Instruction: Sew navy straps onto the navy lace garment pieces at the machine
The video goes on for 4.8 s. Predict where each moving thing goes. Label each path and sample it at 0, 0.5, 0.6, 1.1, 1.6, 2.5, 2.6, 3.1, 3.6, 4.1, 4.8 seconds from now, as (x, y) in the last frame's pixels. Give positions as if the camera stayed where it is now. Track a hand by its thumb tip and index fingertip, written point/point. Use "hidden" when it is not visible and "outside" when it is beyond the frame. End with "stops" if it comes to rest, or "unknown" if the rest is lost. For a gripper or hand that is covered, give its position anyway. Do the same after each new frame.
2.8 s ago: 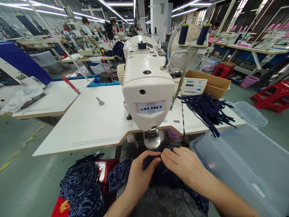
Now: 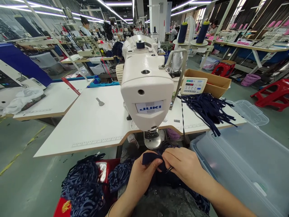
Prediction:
navy lace garment piece: (163, 175) (165, 173) (164, 170) (165, 172) (164, 172) (165, 169) (165, 171) (163, 174) (162, 174) (161, 173) (159, 173)
orange-handled thread snips: (169, 169) (178, 160) (194, 166) (174, 158) (178, 156) (179, 152) (174, 159) (171, 160) (168, 161) (172, 161) (171, 160)
left hand: (161, 159)/(159, 165) (162, 159)/(160, 161) (159, 157)/(158, 159) (158, 156)/(159, 160) (160, 158)/(158, 163) (156, 157)/(159, 157) (156, 157)/(157, 158) (152, 170)/(161, 165) (156, 164)/(157, 166) (152, 156)/(152, 167) (155, 159)/(157, 166)
right hand: (169, 159)/(167, 164) (170, 164)/(173, 170) (181, 171)/(184, 178) (167, 158)/(163, 156) (168, 154)/(168, 159) (170, 149)/(165, 149) (163, 160)/(159, 156) (161, 160)/(162, 166) (162, 160)/(163, 163) stops

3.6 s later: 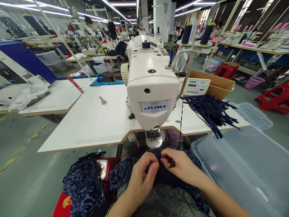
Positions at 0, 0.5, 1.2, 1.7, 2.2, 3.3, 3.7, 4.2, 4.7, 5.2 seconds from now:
orange-handled thread snips: (169, 161) (173, 161) (172, 160) (171, 160) (181, 141) hidden hidden hidden hidden (169, 151)
left hand: (157, 164)/(158, 165) (154, 156)/(153, 167) (156, 158)/(158, 165) (155, 159)/(158, 165) (153, 156)/(155, 164) (156, 156)/(157, 163) (156, 157)/(157, 164) stops
right hand: (163, 160)/(164, 163) (166, 160)/(165, 164) (164, 161)/(163, 164) (162, 158)/(162, 161) (179, 145)/(177, 139) (164, 159)/(163, 155) (164, 159)/(163, 157) (165, 157)/(163, 153) (166, 157)/(162, 155) (162, 153)/(164, 157)

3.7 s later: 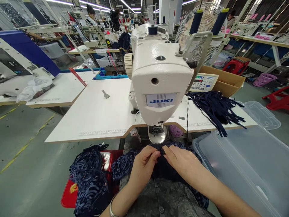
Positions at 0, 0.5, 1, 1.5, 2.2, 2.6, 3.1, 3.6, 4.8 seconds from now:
navy lace garment piece: (163, 166) (163, 166) (164, 167) (165, 166) (166, 164) (164, 167) (165, 167) (164, 168) (170, 165)
orange-handled thread snips: hidden hidden hidden (172, 146) (181, 144) (169, 153) (167, 153) (165, 153) hidden
left hand: (159, 152)/(159, 159) (159, 153)/(159, 160) (159, 152)/(161, 158) (160, 153)/(160, 162) (158, 153)/(160, 155) (159, 153)/(161, 158) (159, 153)/(161, 158) (160, 153)/(161, 159) (161, 157)/(163, 165)
right hand: (166, 155)/(165, 152) (168, 152)/(165, 148) (169, 153)/(164, 151) (164, 148)/(166, 152) (178, 142)/(175, 140) (169, 153)/(171, 150) (172, 150)/(167, 147) (171, 153)/(166, 148) (172, 138)/(175, 145)

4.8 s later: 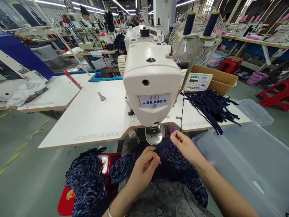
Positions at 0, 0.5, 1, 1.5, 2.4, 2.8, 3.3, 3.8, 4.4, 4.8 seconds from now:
navy lace garment piece: (167, 165) (167, 166) (165, 164) (164, 166) (162, 165) (159, 161) (163, 162) (173, 168) (168, 168) (165, 166)
orange-handled thread snips: hidden (177, 144) (194, 114) stops
left hand: (158, 157)/(160, 166) (161, 159)/(160, 159) (157, 157)/(157, 157) (156, 159)/(157, 149) (153, 166)/(156, 150) (146, 152)/(144, 158) (157, 156)/(162, 151) (164, 157)/(167, 156) (160, 153)/(160, 150) (157, 149)/(155, 143)
right hand: (169, 138)/(172, 145) (168, 141)/(169, 142) (179, 124)/(178, 121) (170, 150)/(173, 161) (176, 147)/(170, 150) (177, 139)/(174, 140) (178, 143)/(173, 147) (173, 154)/(168, 153) (172, 161)/(167, 163) (164, 150)/(164, 156)

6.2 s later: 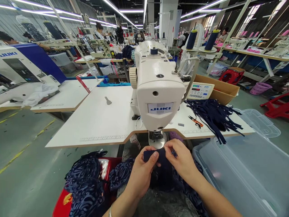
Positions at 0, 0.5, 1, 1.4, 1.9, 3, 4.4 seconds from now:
right hand: (169, 148)/(166, 150) (169, 156)/(163, 153) (168, 156)/(164, 159) (166, 155)/(164, 153) (168, 157)/(164, 155) (174, 152)/(173, 156) (174, 147)/(170, 147)

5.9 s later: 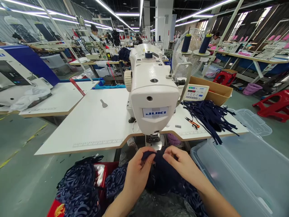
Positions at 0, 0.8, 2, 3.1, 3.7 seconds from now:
left hand: (153, 154)/(153, 151) (152, 159)/(158, 151) (155, 158)/(159, 148) (156, 156)/(161, 147) (159, 157)/(161, 147)
right hand: (164, 156)/(164, 161) (162, 141)/(164, 143) (163, 144)/(157, 138) (165, 144)/(161, 141) (162, 144)/(161, 144)

